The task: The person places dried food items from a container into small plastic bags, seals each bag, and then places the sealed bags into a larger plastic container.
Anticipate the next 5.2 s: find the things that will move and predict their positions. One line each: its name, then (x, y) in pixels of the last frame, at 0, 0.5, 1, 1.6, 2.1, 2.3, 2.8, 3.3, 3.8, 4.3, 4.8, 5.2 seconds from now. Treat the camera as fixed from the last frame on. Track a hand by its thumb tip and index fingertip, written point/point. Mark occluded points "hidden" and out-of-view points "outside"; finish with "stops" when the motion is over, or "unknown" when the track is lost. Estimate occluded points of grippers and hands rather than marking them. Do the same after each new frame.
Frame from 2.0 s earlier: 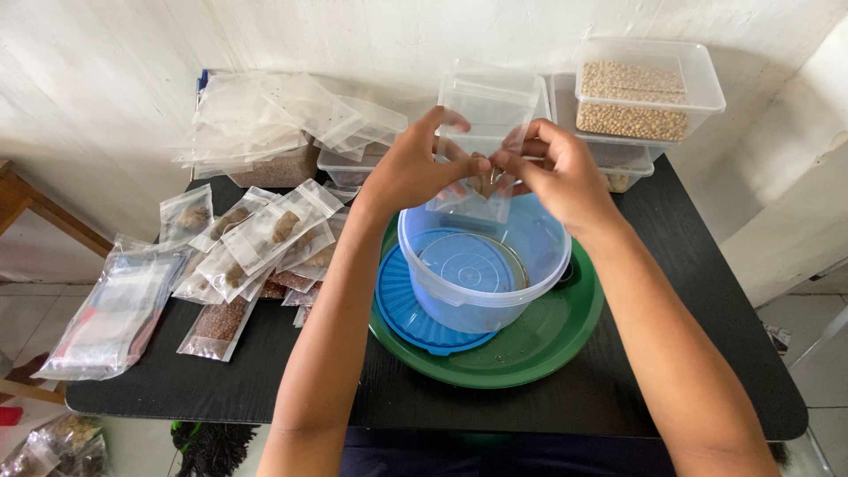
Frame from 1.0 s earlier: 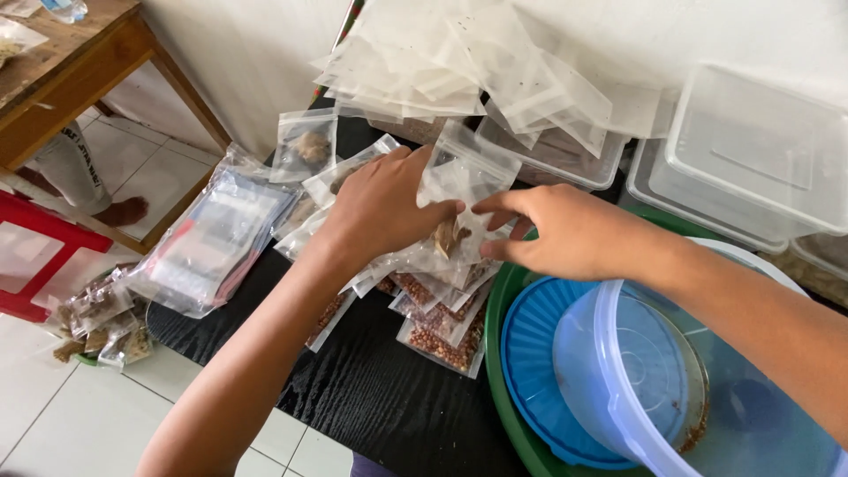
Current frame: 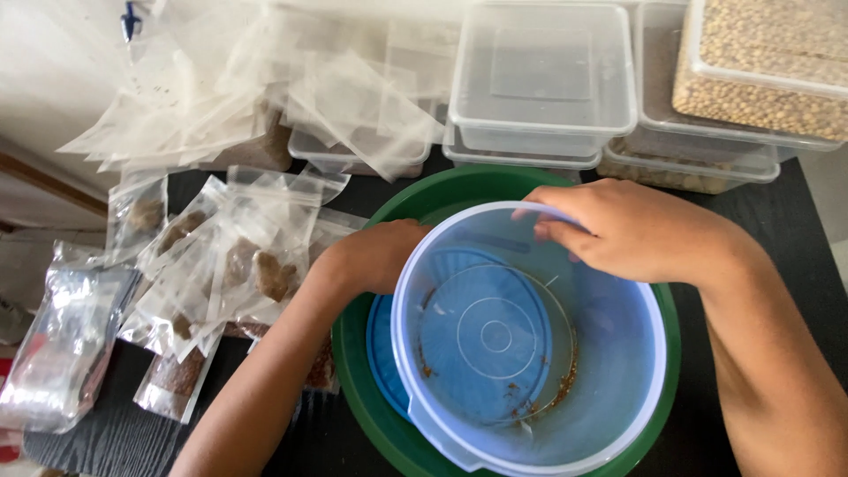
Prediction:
round blue ribbed lid: (457, 342) (441, 330) (351, 191) (508, 292) (514, 304) (518, 303) (515, 296) (521, 318) (467, 186) (476, 106) (468, 104) (500, 123)
round translucent blue tub: (523, 339) (552, 331) (537, 332) (512, 326) (519, 326) (522, 326) (518, 326) (522, 335) (471, 203) (475, 130) (468, 127) (501, 175)
left hand: (432, 291)/(423, 274) (408, 246)/(407, 244) (332, 150)/(349, 124) (582, 434)/(566, 437) (579, 425)/(559, 425) (587, 435)/(566, 431) (450, 203)/(433, 206) (456, 205)/(420, 248) (326, 120)/(328, 177) (369, 147)/(359, 210) (350, 138)/(340, 210) (376, 160)/(370, 245)
right hand: (542, 229)/(522, 220) (572, 220)/(558, 222) (559, 221)/(553, 225) (569, 213)/(557, 187) (572, 227)/(527, 183) (538, 224)/(511, 183) (523, 203)/(506, 176) (535, 190)/(545, 222) (596, 145)/(631, 191) (588, 147)/(607, 131) (614, 149)/(651, 100) (535, 299)/(568, 239)

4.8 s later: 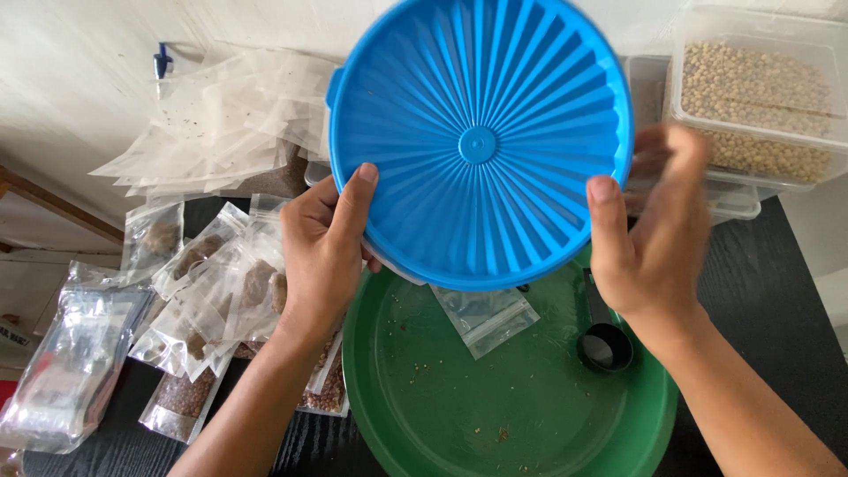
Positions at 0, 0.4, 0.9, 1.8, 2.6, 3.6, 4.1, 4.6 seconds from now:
round blue ribbed lid: (478, 144) (507, 161) (488, 202) (510, 252) (394, 175) (352, 204) (771, 326) (835, 359)
round translucent blue tub: (478, 164) (507, 203) (492, 274) (529, 368) (425, 261) (400, 307) (705, 355) (764, 368)
empty clear square container: (546, 119) (546, 119) (546, 119) (546, 119) (546, 119) (638, 55) (798, 215) outside
left hand: (370, 170)/(356, 234) (393, 190)/(384, 266) (502, 347)/(508, 307) (447, 398)/(453, 341) (370, 262)/(361, 230) (368, 463)/(375, 429) outside outside
right hand: (603, 185)/(635, 143) (536, 317)/(565, 263) (541, 351)/(549, 291) (737, 213)/(688, 251) (558, 186)/(568, 172) (739, 125)/(774, 119) unknown

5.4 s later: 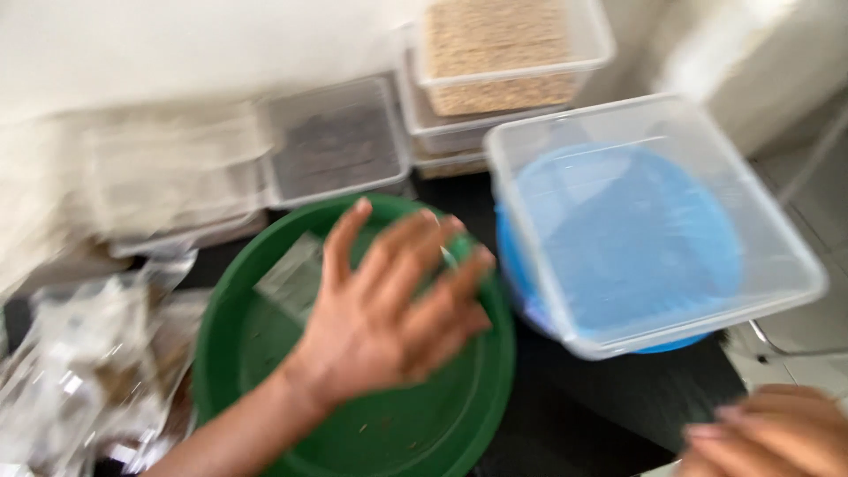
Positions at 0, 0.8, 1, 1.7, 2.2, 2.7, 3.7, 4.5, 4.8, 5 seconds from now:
small empty zip bag: (298, 278) (317, 302) (317, 300) (328, 298) (331, 299) (331, 298) (321, 302) stops
clear container of dark brown nuts: (334, 146) (334, 146) (334, 146) (334, 146) (334, 146) (334, 146) (311, 136) (318, 124) (318, 130) (329, 147)
clear square lid: (333, 139) (333, 139) (333, 139) (333, 139) (333, 139) (333, 139) (314, 130) (317, 114) (313, 107) (322, 121)
left hand: (486, 318)/(481, 255) (377, 367)/(349, 278) (362, 365)/(356, 292) (360, 371)/(351, 310) (359, 371)/(352, 309) (362, 371)/(352, 309) (321, 206)/(311, 183) (306, 167)/(316, 171) (296, 132)/(288, 135) (311, 153)/(281, 139)
right hand: (708, 419)/(691, 430) (376, 347)/(361, 321) (380, 351)/(371, 338) (392, 350)/(386, 344) (393, 350)/(386, 344) (387, 347)/(382, 342) (369, 196)/(391, 166) (362, 189)/(389, 140) (366, 195)/(378, 104) (370, 197)/(375, 117)

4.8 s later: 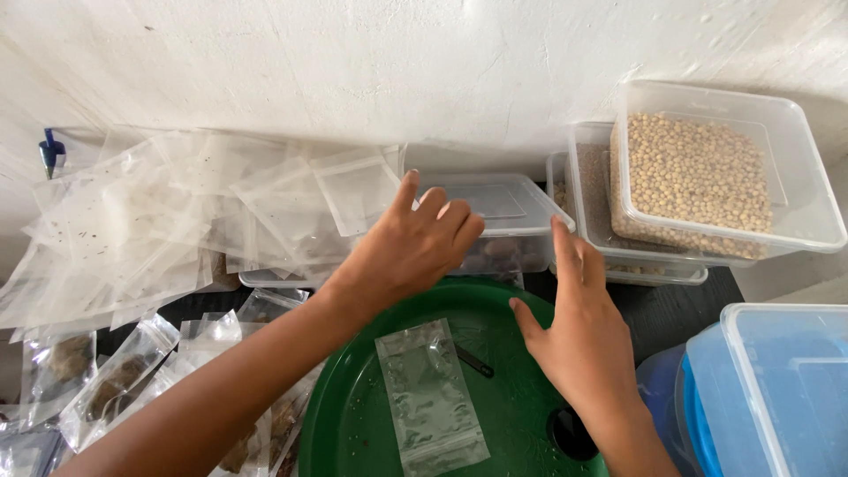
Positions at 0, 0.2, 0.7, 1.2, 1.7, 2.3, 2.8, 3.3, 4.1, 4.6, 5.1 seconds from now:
clear container of dark brown nuts: (488, 231) (492, 249) (504, 250) (490, 366) (476, 437) (470, 454) (470, 454) (470, 454) (470, 454) (471, 444) (476, 434)
clear square lid: (488, 205) (492, 221) (504, 217) (488, 339) (481, 443) (472, 458) (472, 458) (472, 458) (472, 458) (472, 446) (481, 429)
bunch of empty clear zip bags: hidden hidden hidden (452, 288) (452, 288) (483, 255) (481, 247) (477, 244) (498, 174) (321, 446) outside
left hand: (461, 224)/(454, 226) (469, 247)/(452, 233) (479, 318)/(458, 242) (459, 465)/(438, 421) outside (468, 252)/(469, 237) (455, 262)/(474, 221) (466, 258)/(478, 215) (485, 162)/(472, 150) (324, 360)/(307, 350) (346, 422)/(323, 384)
right hand: (512, 303)/(556, 220) (513, 304)/(552, 234) (537, 301)/(577, 251) (556, 464)/(609, 410) outside (509, 280)/(514, 276) (483, 299)/(503, 273) (481, 261)/(503, 270) (495, 269)/(506, 244) outside outside

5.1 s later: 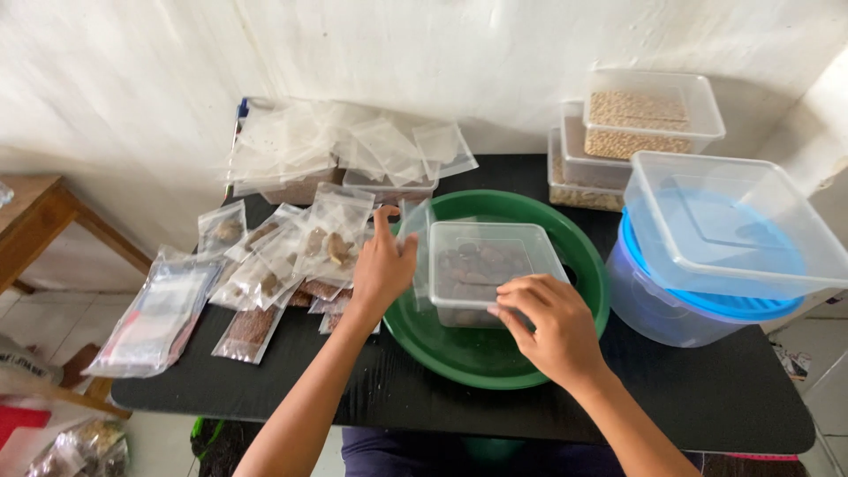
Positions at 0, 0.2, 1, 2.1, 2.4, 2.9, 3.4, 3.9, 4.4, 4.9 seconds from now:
clear square lid: (496, 264) (509, 240) (488, 283) (492, 283) (492, 283) (493, 283) (495, 280) (497, 282) (485, 269) (481, 262)
bunch of empty clear zip bags: (416, 249) (438, 257) (416, 276) (414, 287) stops
left hand: (412, 239)/(399, 220) (430, 248)/(413, 241) (426, 225)/(435, 230) (415, 250)/(431, 257) (415, 255)/(433, 241) (421, 248)/(432, 250) (429, 243)/(438, 249) (455, 240)/(451, 224) (437, 226)/(445, 207) (427, 214)/(425, 197)
right hand: (495, 307)/(498, 306) (518, 267)/(529, 270) (442, 251)/(455, 255) (433, 231)/(446, 230) (432, 238)/(443, 230) (429, 236)/(443, 228) (433, 226)/(445, 218) (438, 208)/(451, 212) (472, 206)/(495, 216) (498, 197)/(514, 195)

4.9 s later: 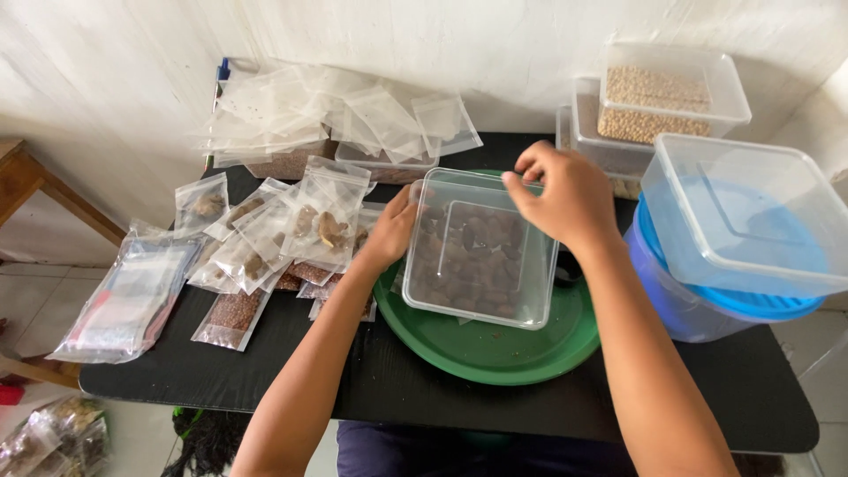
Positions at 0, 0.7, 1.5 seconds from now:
clear container of dark brown nuts: (477, 254) (475, 230) (471, 222)
clear square lid: (482, 246) (478, 221) (514, 201)
left hand: (426, 194)/(424, 175) (412, 178)/(399, 171) (406, 168)/(388, 168)
right hand: (506, 178)/(523, 176) (534, 178)/(537, 183) (592, 173)/(582, 183)

